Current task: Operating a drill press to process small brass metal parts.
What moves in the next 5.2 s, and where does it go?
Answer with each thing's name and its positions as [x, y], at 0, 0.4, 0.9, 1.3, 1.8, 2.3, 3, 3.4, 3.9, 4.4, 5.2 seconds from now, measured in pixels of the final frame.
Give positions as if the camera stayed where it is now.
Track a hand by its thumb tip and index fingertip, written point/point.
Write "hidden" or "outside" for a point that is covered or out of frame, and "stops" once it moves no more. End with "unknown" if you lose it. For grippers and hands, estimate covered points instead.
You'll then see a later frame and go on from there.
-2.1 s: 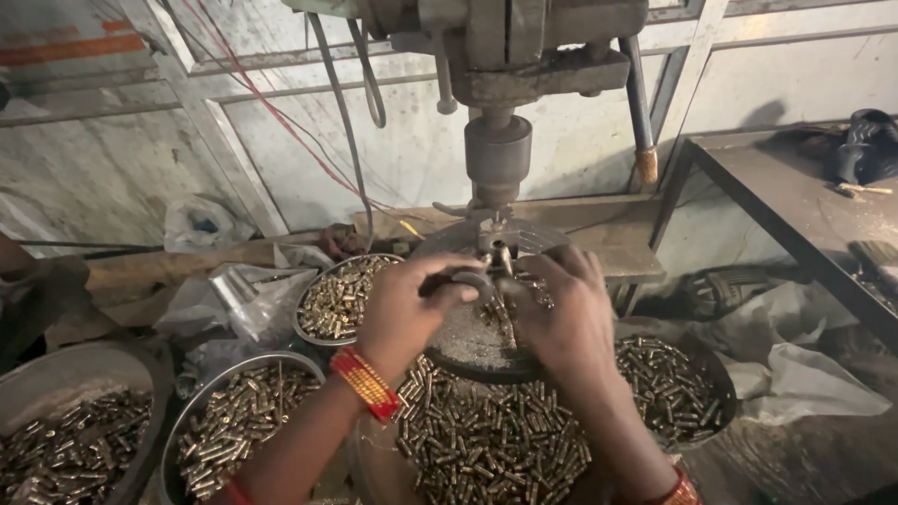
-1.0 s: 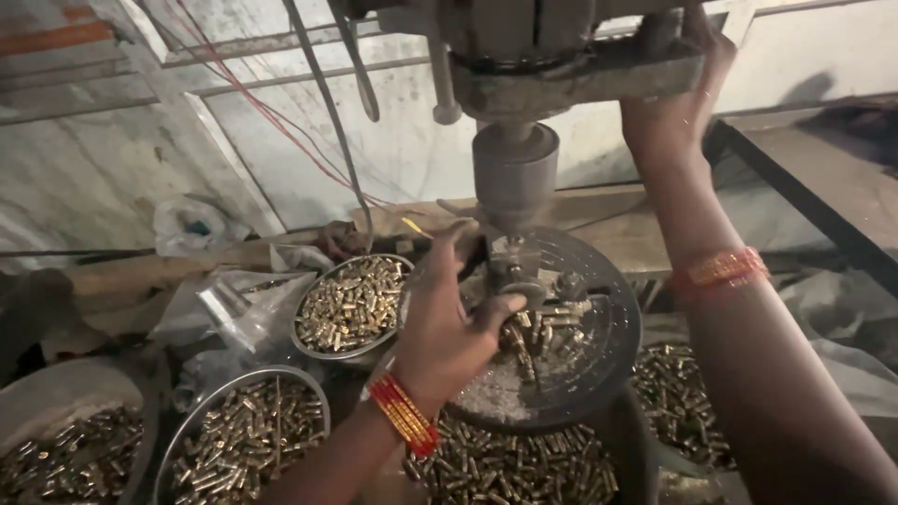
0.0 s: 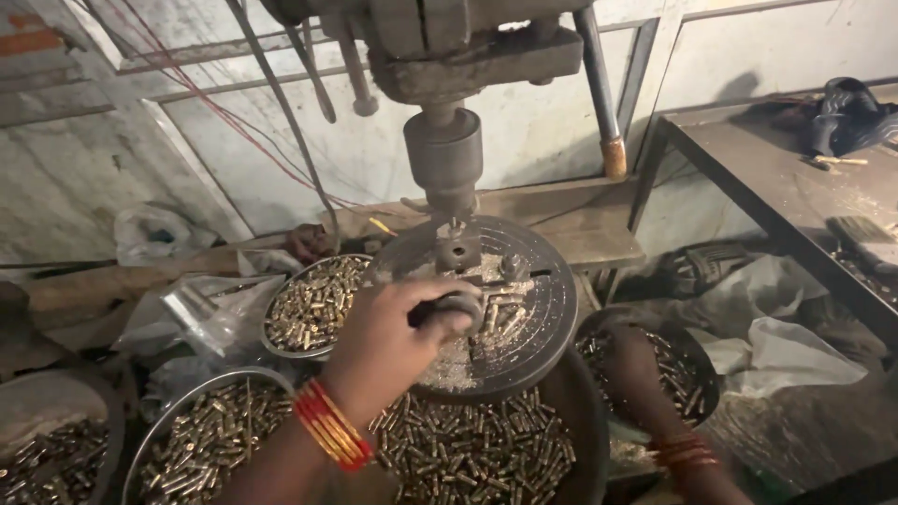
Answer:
round metal knob holder: [455, 310] [456, 298] [455, 290] [443, 282] [458, 282] [459, 279] [443, 269] [442, 280] [430, 287] [444, 289] [448, 271]
drill press feed lever with orange tip: [599, 93] [599, 93] [599, 93] [599, 93] [599, 93] [585, 55] [576, 92] stops
small brass pin: hidden [560, 284] [506, 273] [456, 260] hidden hidden hidden hidden hidden hidden hidden
left hand: [468, 320]/[475, 293] [456, 304]/[473, 279] [450, 296]/[463, 270] [445, 298]/[441, 272] [436, 296]/[449, 257] [464, 277]/[414, 207] [455, 275]/[445, 243] [459, 286]/[458, 269] [435, 289]/[451, 265] [449, 300]/[457, 269] [452, 274]/[407, 205]
right hand: [606, 353]/[604, 335] [585, 285]/[578, 279] [528, 268]/[521, 279] [510, 279]/[512, 261] [506, 299]/[500, 280] [562, 91]/[589, 23] [571, 254]/[570, 246] [589, 362]/[587, 346] [585, 289]/[583, 277] [505, 282]/[503, 263] [538, 130]/[585, 68]

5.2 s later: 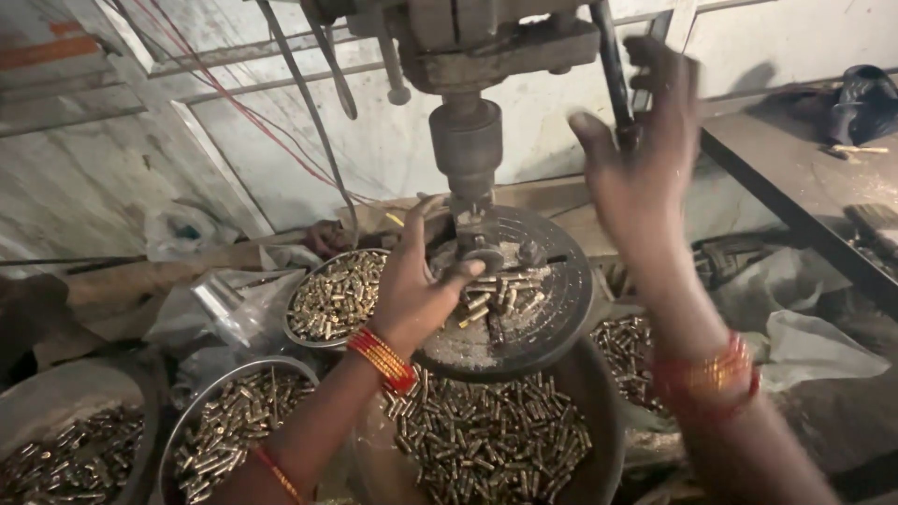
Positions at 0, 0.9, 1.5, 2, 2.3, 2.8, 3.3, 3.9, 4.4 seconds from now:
round metal knob holder: [483, 262] [477, 279] [422, 293] [411, 323] [406, 357] [421, 353] [412, 291] [447, 260] [451, 277]
bunch of small brass parts: [497, 297] [497, 297] [461, 310] [438, 359] [434, 405] hidden hidden hidden hidden
left hand: [487, 265]/[441, 196] [484, 285]/[488, 258] [431, 294]/[430, 275] [425, 327]/[432, 296] [413, 360]/[428, 339] [423, 356]/[437, 321] [419, 293]/[426, 278] [455, 263]/[460, 243] [459, 282]/[462, 261]
right hand: [578, 118]/[629, 53] [610, 259]/[611, 232] [505, 312]/[474, 260] [482, 340]/[449, 306] [506, 405]/[449, 358] outside/[458, 477] outside/[478, 499] outside outside/[443, 499]

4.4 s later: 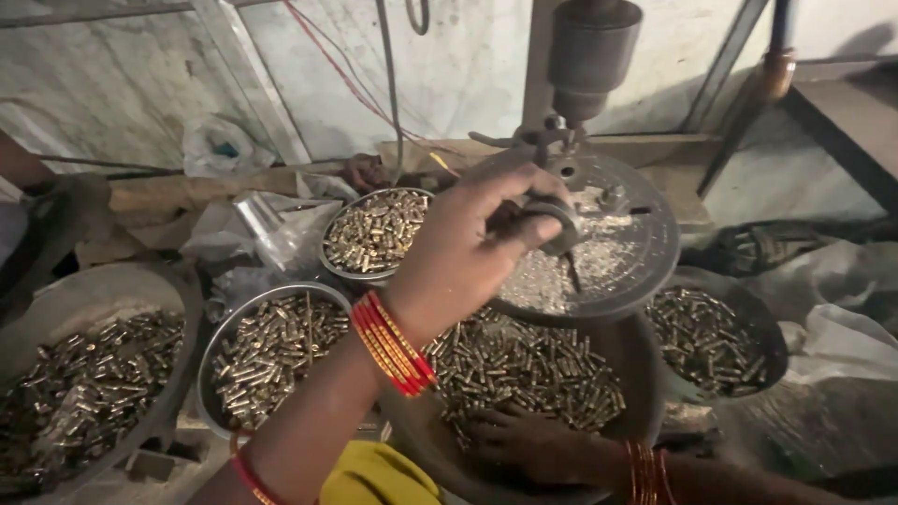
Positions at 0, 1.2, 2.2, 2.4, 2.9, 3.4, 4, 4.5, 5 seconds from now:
round metal knob holder: [547, 224] [548, 239] [551, 249] [571, 236] [569, 242] [586, 239] [569, 223] [561, 227] [557, 224]
left hand: [557, 231]/[563, 207] [560, 245]/[561, 215] [566, 257]/[572, 226] [582, 245]/[590, 212] [577, 249]/[586, 225] [593, 248]/[601, 226] [579, 228]/[588, 206] [570, 229]/[574, 203] [567, 226]/[571, 201]
right hand: [500, 476]/[471, 454] [508, 454]/[474, 435] [550, 359]/[544, 326] [539, 327]/[534, 314] [675, 330]/[674, 302] [671, 328]/[673, 300] [657, 329]/[663, 316] [658, 336]/[668, 317] [672, 321]/[672, 314]

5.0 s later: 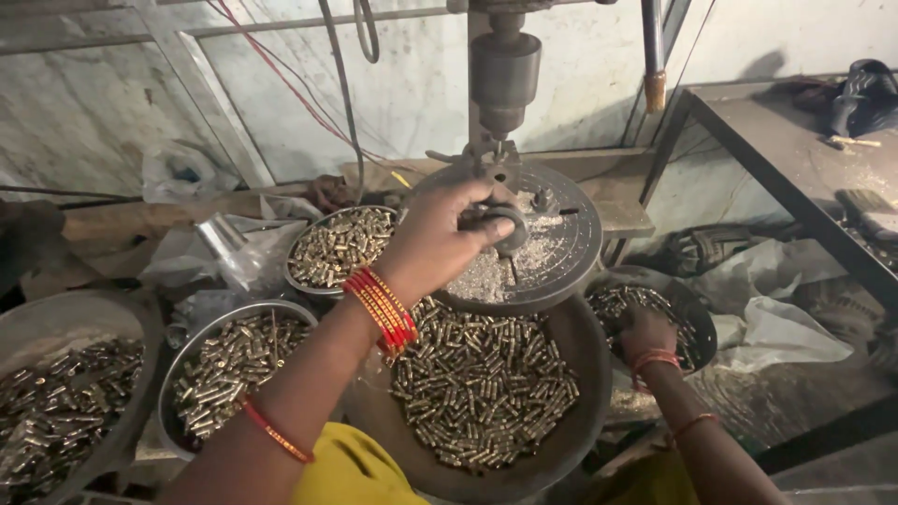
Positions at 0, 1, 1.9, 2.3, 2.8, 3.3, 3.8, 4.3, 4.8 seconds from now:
round metal knob holder: [501, 227] [528, 260] [501, 246] [488, 209] [493, 205] [494, 206] [488, 193] [485, 217] [475, 209]
drill press feed lever with orange tip: [652, 42] [652, 42] [652, 42] [652, 42] [652, 42] [620, 20] [644, 31] stops
left hand: [509, 229]/[512, 206] [536, 275]/[544, 248] [507, 254]/[511, 238] [480, 205]/[488, 188] [489, 207]/[455, 144] [494, 201]/[451, 136] [488, 200]/[490, 172] [495, 225]/[498, 204] [485, 212]/[497, 190]
right hand: [625, 321]/[625, 315] [616, 289]/[617, 276] [588, 295]/[582, 279] [578, 309]/[568, 297] [649, 193]/[667, 177] [612, 29]/[628, 3] [608, 196]/[608, 184] [615, 332]/[612, 320] [613, 302]/[615, 291]

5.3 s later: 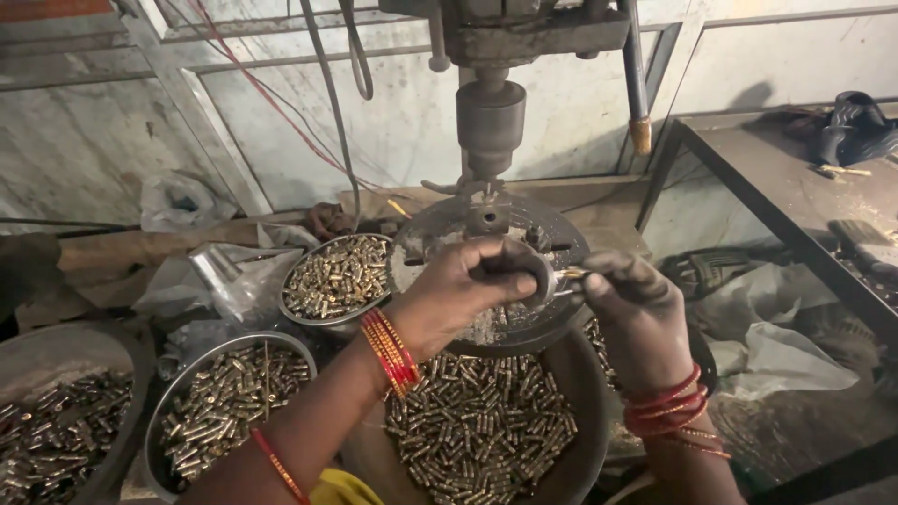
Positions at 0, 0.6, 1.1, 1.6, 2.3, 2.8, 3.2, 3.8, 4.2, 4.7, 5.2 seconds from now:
round metal knob holder: [530, 279] [469, 244] [494, 242] [508, 238] [492, 239] [480, 264] [503, 248] [488, 247] [499, 229] [495, 220] [487, 220]
drill press feed lever with orange tip: [636, 77] [636, 77] [636, 77] [636, 77] [636, 77] [636, 77] [636, 77] [636, 77] [636, 77] [613, 58] [598, 61]
small brass pin: [572, 274] [489, 222] hidden hidden hidden hidden hidden hidden hidden hidden hidden
left hand: [532, 287]/[539, 268] [480, 255]/[474, 232] [494, 243]/[450, 184] [510, 245]/[461, 185] [499, 241]/[501, 218] [494, 270]/[497, 253] [504, 249]/[523, 224] [487, 254]/[494, 234] [476, 236]/[480, 211] [490, 220]/[449, 158] [486, 224]/[446, 180]
right hand: [591, 283]/[591, 264] [570, 276]/[567, 251] [612, 192]/[639, 170] unknown

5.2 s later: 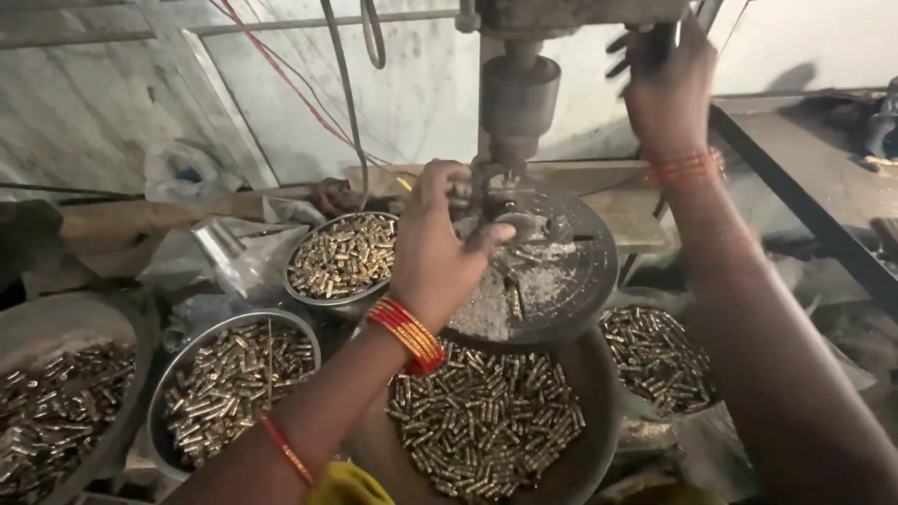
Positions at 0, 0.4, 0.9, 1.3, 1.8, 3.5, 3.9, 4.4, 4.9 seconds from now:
round metal knob holder: [516, 226] [510, 229] [488, 239] [547, 247] [528, 257] [531, 243] [519, 226] [517, 260] [557, 256]
drill press feed lever with orange tip: [659, 42] [706, 50] stops
small brass pin: hidden hidden hidden [597, 244] [574, 255] hidden hidden hidden hidden
left hand: [514, 229]/[471, 178] [513, 237]/[521, 217] [496, 245]/[512, 221] [542, 256]/[560, 224] [531, 268]/[539, 233] [528, 244]/[488, 180] [533, 235]/[532, 206] [534, 278]/[541, 255] [562, 264]/[579, 230]
right hand: [635, 46]/[635, 38] [620, 349]/[621, 336] [662, 314]/[664, 297] [621, 259]/[616, 231] [596, 255]/[576, 218] [651, 44]/[656, 24] [621, 252]/[617, 239] [632, 327]/[636, 315] [607, 251]/[604, 240]

